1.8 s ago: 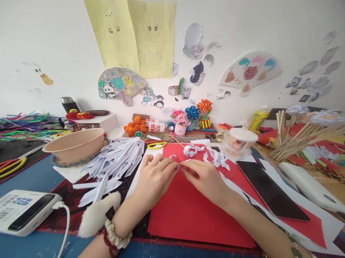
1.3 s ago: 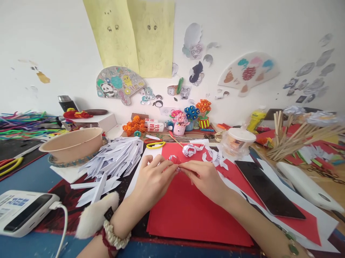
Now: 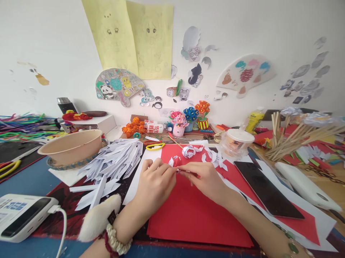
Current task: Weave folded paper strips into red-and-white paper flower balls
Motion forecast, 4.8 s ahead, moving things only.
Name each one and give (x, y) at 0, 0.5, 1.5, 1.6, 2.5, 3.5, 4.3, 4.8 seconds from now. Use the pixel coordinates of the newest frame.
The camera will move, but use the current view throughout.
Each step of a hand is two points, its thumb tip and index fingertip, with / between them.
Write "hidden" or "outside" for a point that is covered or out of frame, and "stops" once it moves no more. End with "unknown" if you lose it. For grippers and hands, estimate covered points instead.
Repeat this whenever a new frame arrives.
red-and-white paper flower ball: (176, 162) (173, 168) (173, 169) (172, 168) (171, 162) (172, 166) (172, 165) (171, 163)
left hand: (174, 170)/(176, 173) (177, 186)/(176, 187) (177, 190)/(178, 190) (176, 189)/(178, 189) (175, 175)/(176, 174) (178, 184)/(176, 188) (177, 183)/(175, 190) (175, 178)/(176, 177)
right hand: (182, 170)/(176, 171) (179, 184)/(179, 186) (182, 182)/(182, 188) (183, 181)/(182, 186) (182, 172)/(182, 177) (184, 179)/(189, 187) (184, 177)/(189, 187) (184, 174)/(184, 178)

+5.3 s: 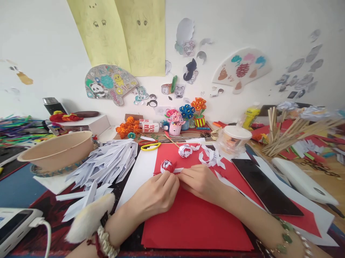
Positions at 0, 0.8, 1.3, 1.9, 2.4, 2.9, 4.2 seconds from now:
left hand: (174, 185)/(172, 190) (171, 178)/(173, 178) (173, 178)/(172, 183) (172, 176)/(174, 179) (172, 174)/(173, 178) (171, 170)/(172, 176) (169, 174)/(173, 176)
right hand: (179, 178)/(182, 184) (180, 175)/(175, 175) (181, 175)/(173, 181) (180, 172)/(177, 176) (179, 172)/(177, 175) (178, 174)/(179, 183) (177, 174)/(177, 176)

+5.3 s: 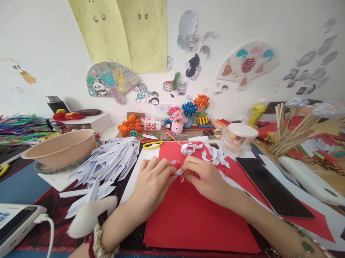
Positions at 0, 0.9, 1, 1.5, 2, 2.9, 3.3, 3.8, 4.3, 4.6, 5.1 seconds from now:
red-and-white paper flower ball: (177, 167) (174, 170) (173, 170) (174, 173) (174, 174) (173, 174) (172, 173) (172, 172) (174, 172) stops
left hand: (174, 173)/(174, 176) (177, 170)/(176, 177) (176, 168)/(176, 177) (174, 167)/(173, 175) (174, 168)/(173, 175) (171, 176)/(167, 176) (168, 180)/(168, 173) (173, 180)/(169, 178) (173, 176)/(172, 180) (173, 174)/(173, 180) (172, 172)/(172, 179)
right hand: (182, 173)/(181, 178) (182, 171)/(181, 175) (178, 176)/(183, 174) (183, 175)/(186, 185) (184, 176)/(186, 187) (179, 178)/(181, 186) (179, 179)/(181, 184) (179, 185)/(182, 186) (182, 185)/(187, 190) stops

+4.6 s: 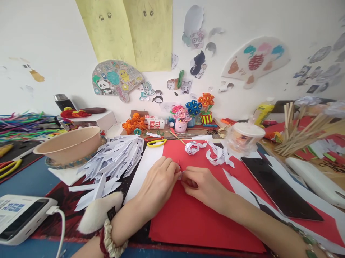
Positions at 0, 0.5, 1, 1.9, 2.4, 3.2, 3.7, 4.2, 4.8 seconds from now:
red-and-white paper flower ball: (179, 171) (179, 170) (173, 170) (170, 167) (175, 164) stops
left hand: (177, 171)/(177, 178) (176, 170)/(176, 177) (166, 163)/(166, 166) (181, 185)/(178, 185) (176, 177)/(181, 174) (178, 177)/(182, 171) (178, 178)/(183, 171) (176, 177)/(182, 172) (174, 176)/(184, 172)
right hand: (186, 184)/(192, 189) (186, 184)/(190, 189) (185, 170)/(185, 172) (182, 179)/(183, 183) (185, 178)/(184, 181) (187, 174)/(182, 174) (187, 174)/(182, 175) (187, 174)/(183, 175) (193, 171)/(182, 176)

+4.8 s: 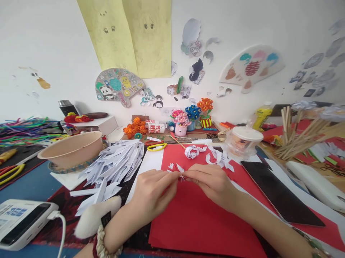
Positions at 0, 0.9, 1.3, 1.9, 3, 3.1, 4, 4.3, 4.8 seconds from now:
left hand: (174, 180)/(184, 176) (177, 182)/(183, 181) (180, 184)/(182, 187) (173, 182)/(176, 192) (172, 179)/(177, 186) (174, 179)/(177, 184) (177, 178)/(179, 180) (174, 180)/(178, 184) (182, 184)/(182, 188)
right hand: (192, 175)/(182, 180) (189, 180)/(183, 182) (188, 183)/(193, 192) (187, 181)/(188, 187) (187, 179)/(184, 184) (186, 177)/(182, 180) (187, 177)/(186, 182) (187, 181)/(183, 186) (186, 177)/(184, 186)

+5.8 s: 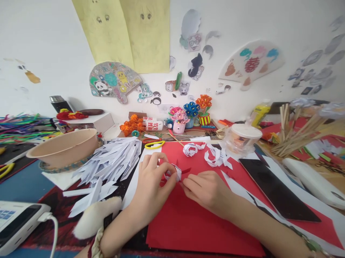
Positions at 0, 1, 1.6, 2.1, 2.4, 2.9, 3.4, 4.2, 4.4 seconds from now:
red-and-white paper flower ball: (175, 173) (177, 174) (178, 166) (178, 163) (178, 163) (178, 165) stops
left hand: (173, 172)/(176, 177) (172, 170)/(175, 172) (171, 173)/(173, 166) (169, 167)/(172, 164) (176, 168)/(176, 168) (176, 169)/(175, 169) (174, 169)/(174, 174) stops
right hand: (185, 182)/(191, 193) (185, 183)/(188, 191) (187, 171)/(188, 173) (190, 169)/(188, 171) (189, 170)/(186, 175) (188, 173)/(189, 183) (186, 173)/(188, 184) (187, 175)/(189, 187) (188, 173)/(188, 184)

